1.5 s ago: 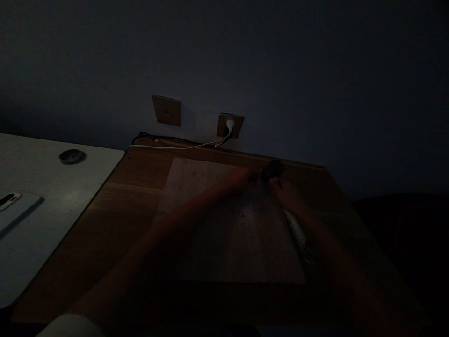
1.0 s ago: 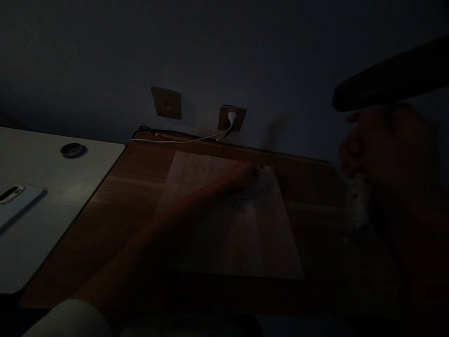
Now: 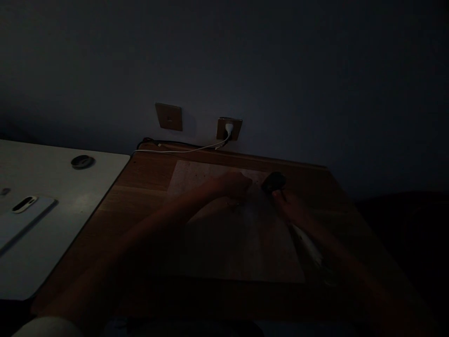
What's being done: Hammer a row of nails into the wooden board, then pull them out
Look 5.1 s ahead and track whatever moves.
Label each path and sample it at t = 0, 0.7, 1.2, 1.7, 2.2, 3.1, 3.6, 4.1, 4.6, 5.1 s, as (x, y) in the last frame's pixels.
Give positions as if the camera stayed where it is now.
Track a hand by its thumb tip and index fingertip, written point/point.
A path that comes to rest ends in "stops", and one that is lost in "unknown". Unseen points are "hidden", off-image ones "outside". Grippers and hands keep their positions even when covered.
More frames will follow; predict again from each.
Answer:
black-headed hammer with white handle: (291, 221) (289, 225) (289, 224) (299, 203) (275, 208) (291, 232) (289, 223) (287, 213) (284, 202) (268, 204)
left hand: (244, 199)/(244, 191) (243, 179)/(246, 178) (241, 181)/(246, 181) (243, 182)/(249, 177) (243, 181)/(250, 170) (235, 201)/(237, 196) (232, 178)/(236, 178) (233, 182)/(236, 181) (233, 182)/(240, 173) (232, 182)/(241, 170)
right hand: (274, 192)/(274, 201) (273, 194)/(271, 200) (273, 194)/(271, 200) (281, 174)/(284, 186) (256, 181)/(259, 190) (271, 200)/(275, 211) unknown

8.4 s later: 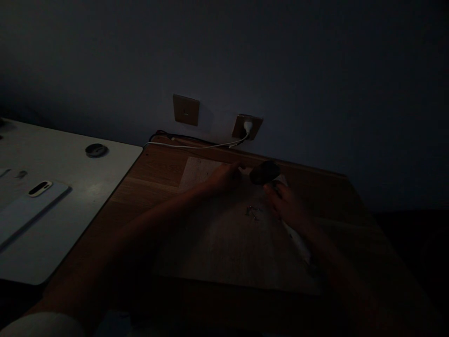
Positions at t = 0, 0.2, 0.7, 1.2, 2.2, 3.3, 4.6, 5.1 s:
black-headed hammer with white handle: (283, 215) (295, 238) (299, 248) (299, 247) (299, 246) (269, 201) (295, 239) (295, 240)
left hand: (236, 180)/(245, 170) (240, 181)/(246, 173) (252, 222)/(248, 227) (232, 179)/(237, 178) (228, 176)/(231, 175) (228, 178)/(235, 169) (250, 207)/(248, 202) (246, 207)/(248, 208)
right hand: (263, 186)/(268, 199) (275, 201)/(281, 216) (278, 209)/(282, 223) (279, 208)/(283, 223) (279, 209)/(283, 223) (247, 174)/(255, 187) (273, 205)/(280, 218) (273, 205)/(278, 218)

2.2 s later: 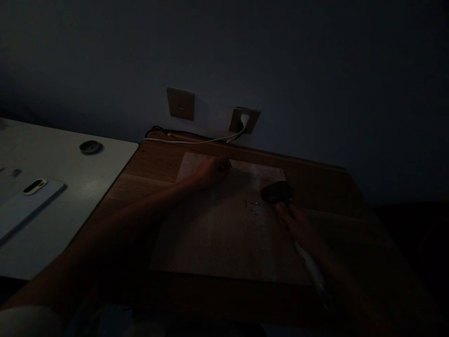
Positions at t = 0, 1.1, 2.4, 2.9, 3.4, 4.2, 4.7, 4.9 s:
black-headed hammer with white handle: (296, 240) (265, 195) (292, 233) (292, 233) (292, 233) (293, 234) (276, 214) (262, 198)
small metal nail: hidden hidden hidden hidden (230, 170) (222, 168) stops
left hand: (225, 171)/(228, 170) (225, 173)/(232, 164) (247, 202)/(245, 197) (243, 201)/(246, 202) (225, 179)/(226, 181) (217, 171)/(221, 171) (217, 171)/(223, 166) (218, 172)/(225, 162)
right hand: (276, 202)/(280, 217) (244, 168)/(251, 181) (271, 199)/(278, 212) (270, 199)/(275, 212) (271, 199)/(277, 213) (271, 198)/(278, 213) (255, 184)/(261, 197) (240, 170)/(246, 181)

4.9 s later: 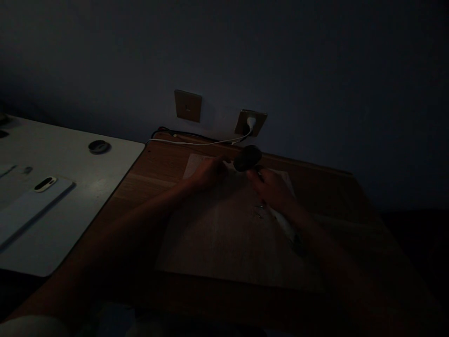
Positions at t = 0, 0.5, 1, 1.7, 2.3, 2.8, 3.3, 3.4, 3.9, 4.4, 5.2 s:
black-headed hammer with white handle: (268, 201) (259, 202) (299, 236) (298, 242) (296, 239) (268, 213) (251, 198) (250, 200) (301, 238) stops
left hand: (223, 174)/(230, 164) (224, 174)/(229, 163) (234, 180)/(234, 173) (259, 207)/(261, 215) (214, 171)/(219, 171) (215, 172)/(221, 169) (216, 172)/(222, 162) (215, 173)/(222, 161) (233, 189)/(236, 187) (266, 230)/(262, 228) (208, 169)/(212, 169)
right hand: (246, 172)/(252, 184) (238, 174)/(242, 184) (271, 198)/(278, 212) (277, 203)/(276, 213) (276, 204)/(280, 219) (247, 182)/(253, 195) (229, 172)/(234, 181) (230, 175)/(235, 183) (272, 203)/(280, 216) (276, 207)/(277, 218) (274, 207)/(278, 219)

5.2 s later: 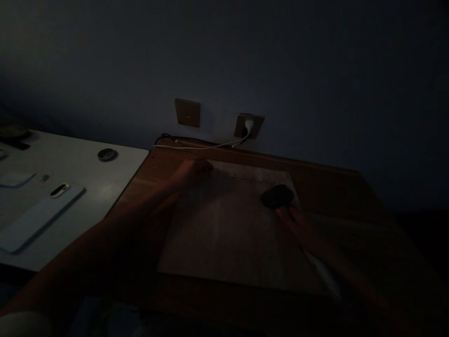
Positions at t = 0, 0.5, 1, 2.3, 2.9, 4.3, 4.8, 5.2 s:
black-headed hammer with white handle: (303, 243) (302, 244) (286, 234) (265, 237) (256, 230) (254, 224) stops
square wooden board: (242, 221) (242, 221) (242, 221) (242, 221) (242, 221) (369, 241) (334, 237) (250, 221)
left hand: (208, 172)/(213, 172) (207, 173)/(212, 173) (208, 173)/(213, 170) (208, 176)/(214, 165) (210, 175)/(213, 164) (302, 238)/(307, 220) (282, 255)/(296, 245) (196, 239)/(216, 237)
right hand: (276, 208)/(280, 221) (276, 208)/(281, 222) (260, 199)/(265, 211) (261, 195)/(256, 202) (270, 237)/(273, 223) unknown

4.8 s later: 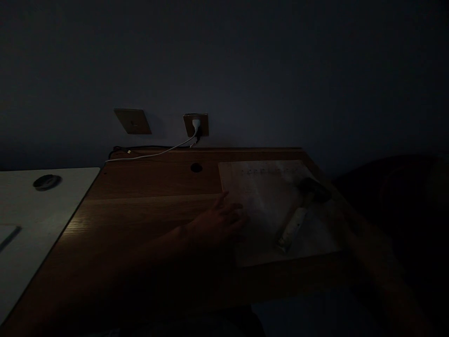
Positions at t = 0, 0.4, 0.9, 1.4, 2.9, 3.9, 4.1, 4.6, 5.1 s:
square wooden board: (278, 208) (213, 214) (199, 216) (203, 210) stops
left hand: (240, 236)/(250, 223) (156, 245)/(176, 238) (154, 207)/(161, 191) (158, 205)/(165, 194) (167, 171)/(171, 167) (167, 171)/(169, 172) (167, 169)/(169, 171) (167, 170)/(169, 173) (168, 167)/(170, 169)

